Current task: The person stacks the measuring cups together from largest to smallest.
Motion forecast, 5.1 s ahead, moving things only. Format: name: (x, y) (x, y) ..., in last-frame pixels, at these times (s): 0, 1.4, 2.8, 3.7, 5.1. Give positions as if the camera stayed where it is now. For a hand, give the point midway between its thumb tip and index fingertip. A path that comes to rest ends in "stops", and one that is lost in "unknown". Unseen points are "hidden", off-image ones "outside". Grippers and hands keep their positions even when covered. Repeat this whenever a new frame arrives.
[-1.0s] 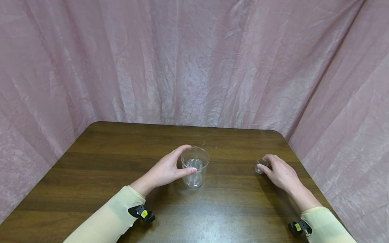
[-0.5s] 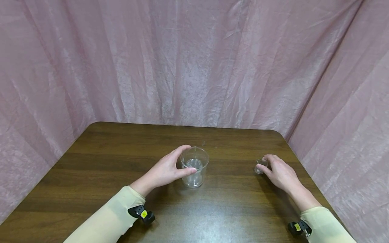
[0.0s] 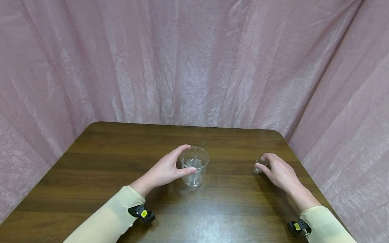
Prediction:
small clear measuring cup: (260, 165) (256, 164) (243, 160) (235, 158) (223, 154)
right hand: (256, 163) (251, 160) (239, 157) (231, 156) (220, 151)

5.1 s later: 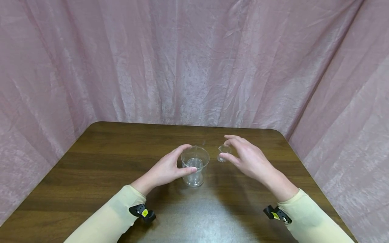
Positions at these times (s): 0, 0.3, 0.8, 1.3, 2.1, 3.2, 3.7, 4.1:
small clear measuring cup: (224, 153) (222, 152) (217, 149) (211, 148) (202, 151) (197, 158) stops
right hand: (220, 151) (218, 149) (213, 147) (208, 146) (198, 150) (193, 155) stops

